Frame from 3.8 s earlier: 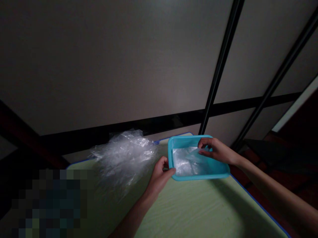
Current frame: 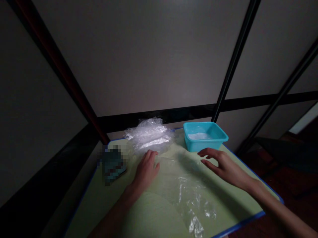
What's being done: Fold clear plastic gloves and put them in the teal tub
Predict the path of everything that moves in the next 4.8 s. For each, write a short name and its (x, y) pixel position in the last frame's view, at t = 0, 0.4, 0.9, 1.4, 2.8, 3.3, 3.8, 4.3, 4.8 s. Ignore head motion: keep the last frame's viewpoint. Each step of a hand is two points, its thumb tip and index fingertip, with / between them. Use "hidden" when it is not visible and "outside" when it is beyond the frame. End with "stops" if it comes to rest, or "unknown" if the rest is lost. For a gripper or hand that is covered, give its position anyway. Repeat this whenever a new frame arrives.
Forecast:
clear plastic glove: (185, 192) (186, 194) (183, 191) (186, 179) (190, 184) (187, 185) (191, 185) (195, 191) (190, 193)
left hand: (160, 166)/(160, 157) (178, 191)/(179, 170) (159, 165)/(162, 158) (160, 153)/(159, 154) (163, 204)/(171, 178) (161, 211)/(171, 179) (186, 225)/(193, 192) (186, 233)/(194, 196) (174, 179)/(174, 169)
right hand: (201, 160)/(196, 156) (181, 188)/(179, 167) (199, 169)/(194, 161) (205, 156)/(198, 152) (216, 200)/(208, 190) (202, 191)/(189, 178) (195, 227)/(187, 188) (190, 169)/(184, 159) (181, 173)/(178, 171)

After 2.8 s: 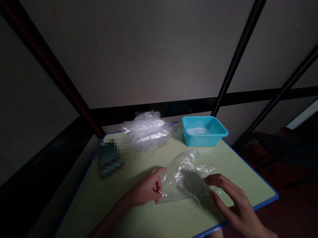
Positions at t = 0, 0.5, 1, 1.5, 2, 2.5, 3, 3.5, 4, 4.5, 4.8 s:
clear plastic glove: (186, 178) (184, 180) (188, 180) (192, 186) (187, 188) (187, 186) (186, 188) (185, 187) (184, 199) (187, 196) (187, 197)
left hand: (159, 198)/(168, 173) (157, 205)/(168, 174) (182, 219)/(189, 187) (181, 226)/(191, 191) (170, 174)/(171, 164) (170, 175)/(171, 163) (176, 174)/(180, 161) (178, 185)/(186, 171) (179, 201)/(181, 194) (178, 192)/(184, 186) (173, 194)/(178, 170)
right hand: (213, 196)/(205, 187) (198, 187)/(186, 174) (190, 221)/(184, 183) (187, 165)/(182, 155) (178, 168)/(175, 166) (194, 151)/(192, 154) (188, 182)/(186, 169) (192, 191)/(186, 166) (182, 180)/(177, 164) (186, 175)/(174, 166) (195, 193)/(185, 170)

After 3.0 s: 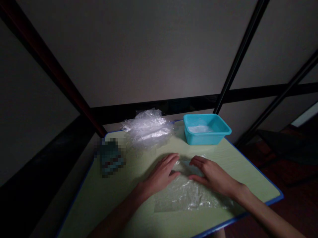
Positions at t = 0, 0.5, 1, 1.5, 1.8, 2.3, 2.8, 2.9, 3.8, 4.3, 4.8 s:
clear plastic glove: (188, 186) (186, 186) (186, 198) (189, 195) (188, 195) (186, 193) (184, 177) (184, 175) (180, 163) (181, 165) (181, 167)
left hand: (177, 173)/(181, 159) (179, 183)/(188, 170) (180, 200)/(183, 193) (180, 191)/(186, 185) (174, 193)/(179, 169) (170, 178)/(176, 182) (166, 187)/(176, 182) (167, 201)/(176, 183) (174, 165)/(172, 170) (168, 172)/(163, 158) (168, 172)/(165, 157)
right hand: (189, 181)/(188, 168) (194, 190)/(188, 165) (184, 179)/(179, 163) (187, 174)/(176, 165) (196, 192)/(186, 169) outside/(201, 220) (211, 186)/(200, 186) (211, 181)/(201, 183) (192, 163)/(191, 162) (198, 166)/(198, 155) (198, 165)/(196, 154)

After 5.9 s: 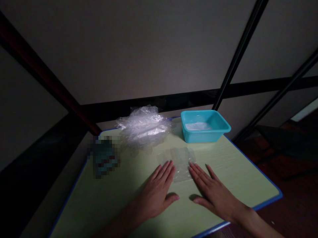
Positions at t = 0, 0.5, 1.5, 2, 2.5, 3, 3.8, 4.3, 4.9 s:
clear plastic glove: (179, 165) (179, 164) (178, 178) (181, 178) (179, 178) (177, 178) (180, 180) (177, 169) (175, 167)
left hand: (176, 197)/(178, 169) (171, 190)/(175, 172) (179, 152)/(176, 151) (167, 162)/(170, 160) (167, 183)/(174, 180) (165, 182)/(171, 180) (168, 187)/(177, 183) (160, 175)/(163, 171) (159, 173)/(160, 166)
right hand: (195, 198)/(190, 171) (203, 178)/(199, 180) (202, 180)/(209, 183) (208, 179)/(205, 182) (208, 189)/(204, 189) (201, 183)/(195, 181) (200, 184)/(193, 183) (194, 166)/(192, 165) (190, 159)/(188, 150)

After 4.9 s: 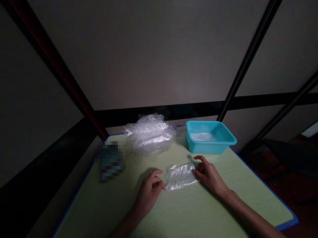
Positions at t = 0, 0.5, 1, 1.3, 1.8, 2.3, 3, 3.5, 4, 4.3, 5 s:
clear plastic glove: (179, 177) (179, 178) (182, 177) (180, 179) (186, 188) (182, 178) (179, 174) (180, 176) (178, 177) (176, 177) (180, 176)
left hand: (163, 182)/(164, 175) (169, 183)/(172, 172) (185, 192)/(179, 168) (170, 194)/(173, 170) (171, 190)/(178, 183) (175, 196)/(178, 180) (172, 177)/(163, 158) (179, 197)/(181, 172) (181, 206)/(179, 177) (179, 213)/(182, 180) (172, 199)/(176, 173)
right hand: (194, 169)/(193, 160) (190, 181)/(184, 163) (188, 186)/(182, 163) (191, 178)/(185, 160) (201, 202)/(199, 199) (195, 182)/(194, 185) (184, 184)/(178, 165) (183, 195)/(176, 169) unknown

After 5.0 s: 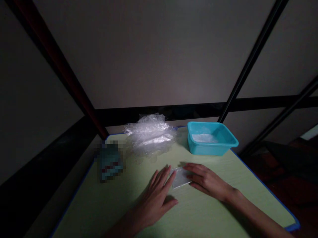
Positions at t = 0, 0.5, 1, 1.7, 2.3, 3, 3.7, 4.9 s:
clear plastic glove: (181, 177) (186, 172) (197, 165) (224, 132) (203, 140) (204, 141) hidden (204, 140)
left hand: (173, 201)/(177, 174) (177, 174)/(176, 180) (189, 164)/(187, 169) (194, 140)/(191, 140) (196, 146)/(192, 145) (197, 145)/(193, 145) (197, 141)/(193, 142) (157, 135)/(156, 132)
right hand: (190, 185)/(184, 179) (192, 164)/(194, 168) (202, 164)/(205, 166) (228, 129)/(231, 133) (219, 139)/(218, 142) (227, 142)/(216, 147) unknown

